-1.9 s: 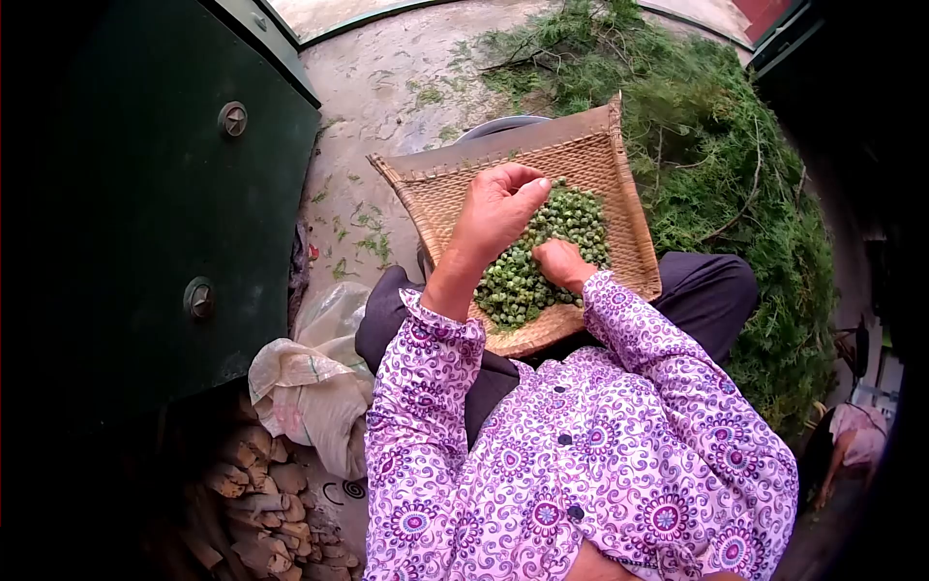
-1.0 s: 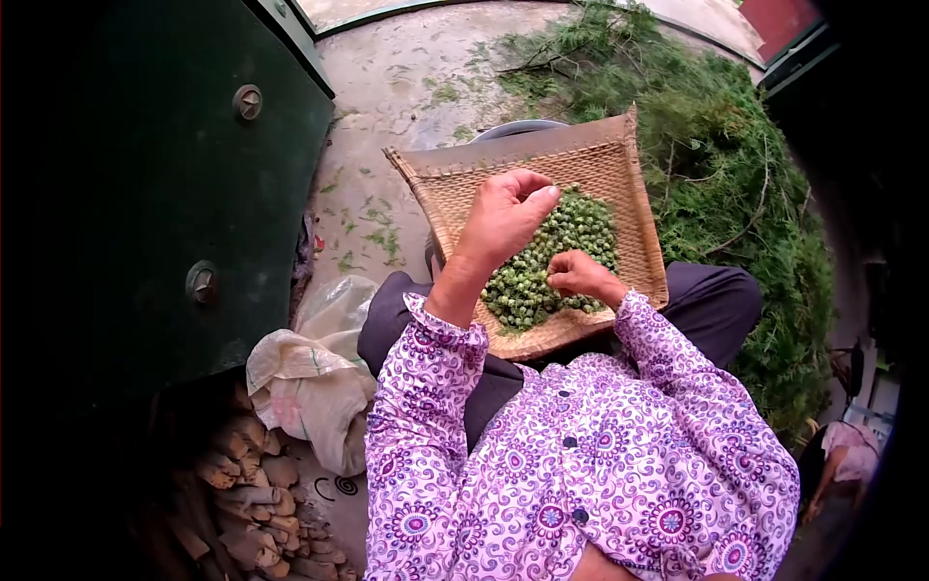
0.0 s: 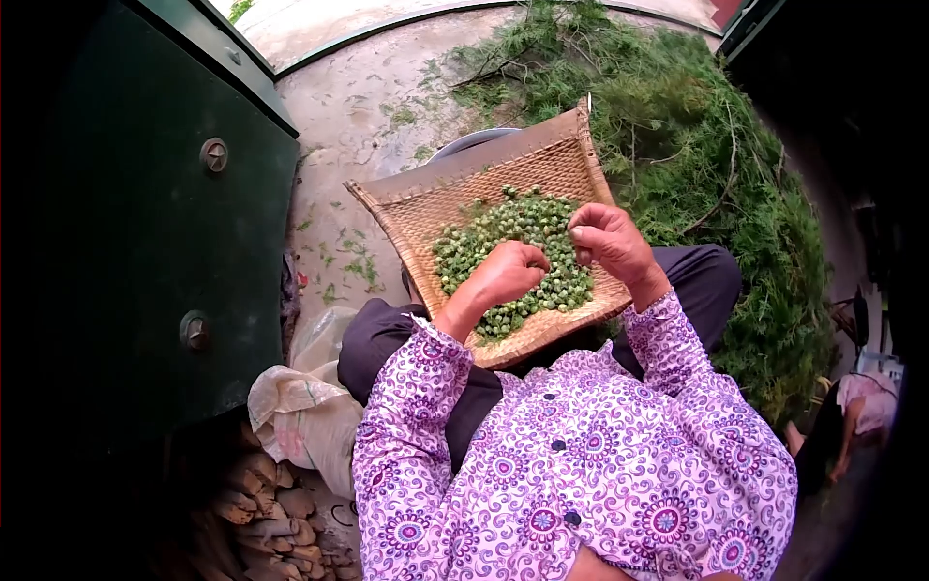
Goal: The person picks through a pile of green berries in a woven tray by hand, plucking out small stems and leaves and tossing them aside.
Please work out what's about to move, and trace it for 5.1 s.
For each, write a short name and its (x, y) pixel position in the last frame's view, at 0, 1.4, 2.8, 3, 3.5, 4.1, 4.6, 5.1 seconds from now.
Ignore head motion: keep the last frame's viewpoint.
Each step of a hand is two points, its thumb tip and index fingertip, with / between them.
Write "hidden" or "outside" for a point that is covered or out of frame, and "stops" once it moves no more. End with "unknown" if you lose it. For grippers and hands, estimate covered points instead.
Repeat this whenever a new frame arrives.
left hand: (542, 275)/(547, 270) (508, 201)/(504, 190) (514, 209)/(510, 199) (518, 213)/(512, 203) (517, 213)/(509, 201) (518, 219)/(509, 205) (521, 223)/(513, 209) (544, 243)/(538, 222)
right hand: (576, 230)/(574, 229) (568, 264)/(570, 259) (538, 269)/(541, 268) (514, 287)/(512, 276) (519, 289)/(521, 283) (556, 279)/(556, 277) (536, 275)/(538, 272) (563, 252)/(562, 254)

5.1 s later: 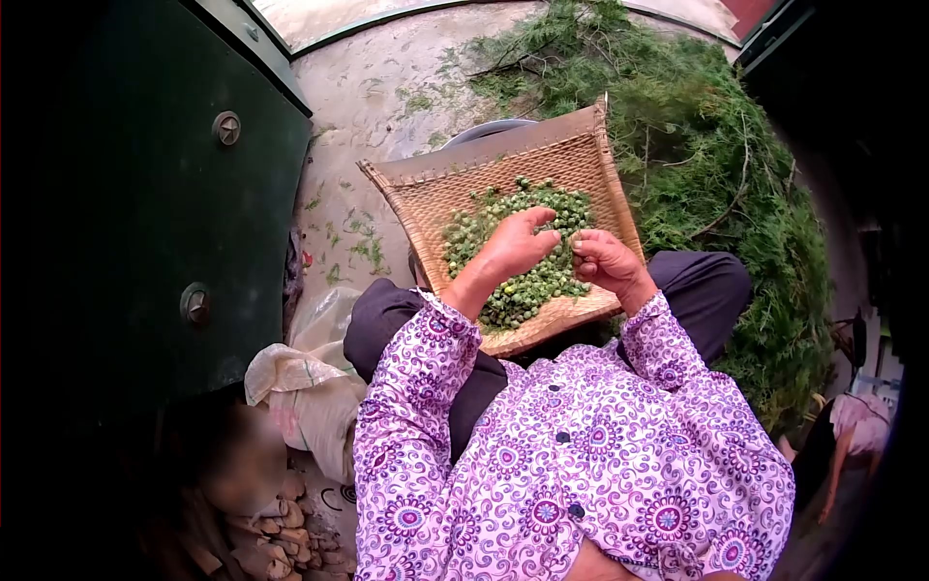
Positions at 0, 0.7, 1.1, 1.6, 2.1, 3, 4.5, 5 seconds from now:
small green leaf sprig: (570, 244) (570, 244) (642, 211) hidden hidden hidden hidden hidden
left hand: (558, 233)/(552, 213) (565, 230)/(567, 226) (549, 242)/(554, 237) (543, 233)/(535, 227) (550, 237)/(545, 232) (568, 247)/(571, 242) (530, 289)/(538, 285) (519, 262)/(517, 253)
right hand: (575, 244)/(575, 246) (583, 236)/(579, 241) (651, 203)/(649, 203) (577, 286)/(579, 280) (579, 281)/(575, 277) (574, 253)/(575, 253) (645, 213)/(644, 205) (574, 281)/(581, 275)

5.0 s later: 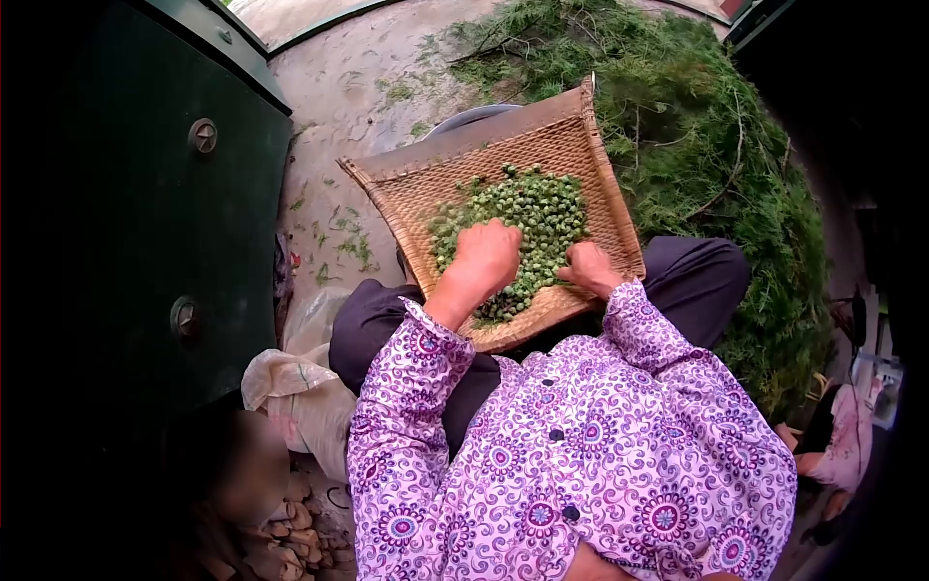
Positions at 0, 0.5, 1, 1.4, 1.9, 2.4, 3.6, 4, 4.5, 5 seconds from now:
left hand: (507, 256)/(505, 246) (499, 237)/(488, 225) (455, 181)/(442, 161) (464, 185)/(448, 165) (554, 246)/(554, 245) (510, 248)/(505, 224) (485, 214)/(469, 198) (486, 216)/(471, 202) (487, 220)/(472, 205) (499, 230)/(484, 213)
right hand: (567, 269)/(574, 263) (530, 285)/(531, 277) (542, 247)/(544, 240) (534, 234)/(536, 235) (569, 217)/(568, 216) (574, 206)/(575, 174) (545, 244)/(545, 231) (552, 235)/(552, 226) (543, 245)/(546, 238) (556, 242)/(557, 244)

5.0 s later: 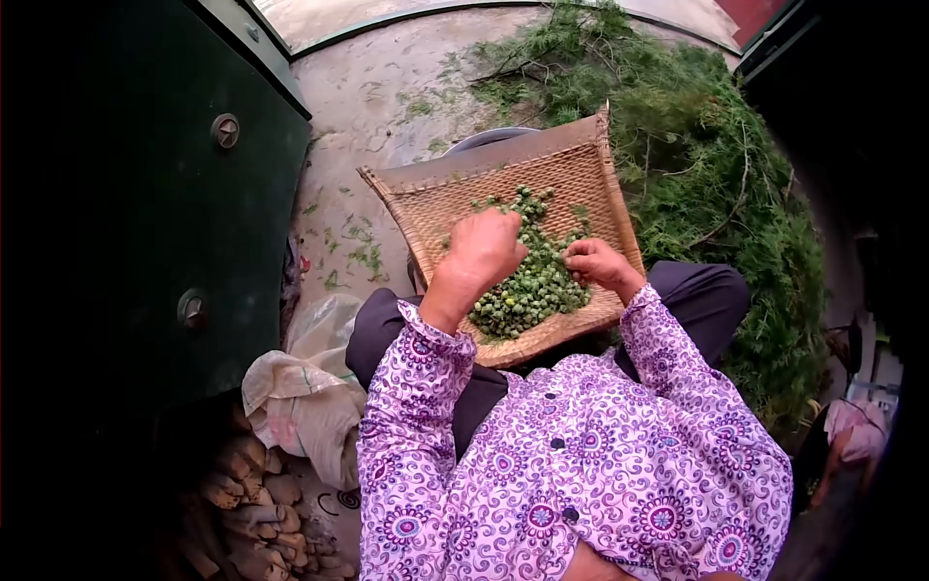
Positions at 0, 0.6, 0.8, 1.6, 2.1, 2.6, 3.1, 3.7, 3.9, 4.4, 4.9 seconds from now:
left hand: (517, 249)/(503, 231) (556, 255)/(556, 253) (576, 264)/(570, 250) (507, 272)/(512, 262) (512, 264)/(508, 254) (511, 264)/(505, 250) (510, 264)/(505, 254) (510, 263)/(504, 254) (540, 276)/(534, 253) (563, 264)/(555, 244) (536, 289)/(540, 276)
right hand: (567, 264)/(567, 265) (591, 256)/(589, 250) (587, 243)/(585, 234) (670, 235)/(674, 220) (581, 298)/(574, 294) (551, 286)/(554, 269) (555, 281)/(555, 279) (561, 282)/(559, 275) (566, 269)/(566, 268) (565, 255)/(562, 252) (610, 215)/(609, 212)

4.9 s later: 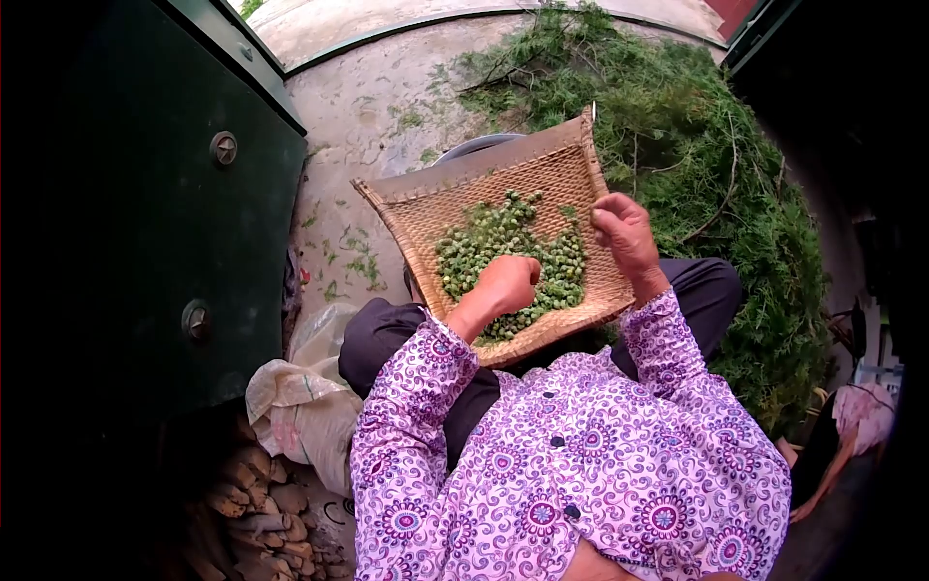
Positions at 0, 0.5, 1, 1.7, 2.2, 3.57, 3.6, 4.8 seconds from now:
left hand: (528, 288)/(532, 276) (513, 195)/(507, 179) (486, 177)/(490, 170) (490, 181)/(494, 176) (504, 187)/(505, 183) (510, 199)/(508, 193) (509, 199)/(508, 194) (511, 209)/(507, 201)
right hand: (596, 211)/(595, 208) (577, 224)/(576, 213) (521, 295)/(515, 274) (556, 245)/(557, 240) (544, 267)/(542, 259) (570, 257)/(572, 252) (574, 254)/(576, 248) (562, 243)/(559, 242)

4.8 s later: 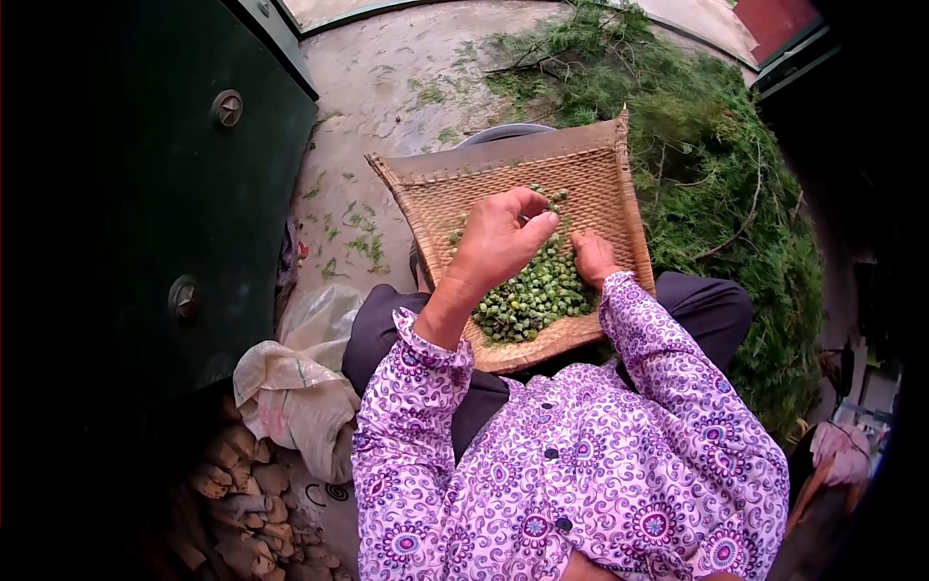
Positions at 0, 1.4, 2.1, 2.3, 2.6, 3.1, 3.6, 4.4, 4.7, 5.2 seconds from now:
left hand: (551, 217)/(544, 206) (549, 270)/(541, 266) (480, 239)/(465, 230) (467, 236)/(442, 220) (485, 245)/(460, 226) (562, 276)/(554, 250) (524, 304)/(517, 290) (550, 255)/(546, 253) (567, 269)/(559, 265) (547, 269)/(545, 270)
right hand: (580, 247)/(577, 245) (642, 236)/(644, 237) (702, 190)/(707, 186) (691, 187)/(695, 181) (686, 190)/(693, 190) (688, 193)/(691, 195) (680, 198)/(689, 198) (686, 196)/(695, 202) (686, 199)/(693, 199) (676, 201)/(682, 201)

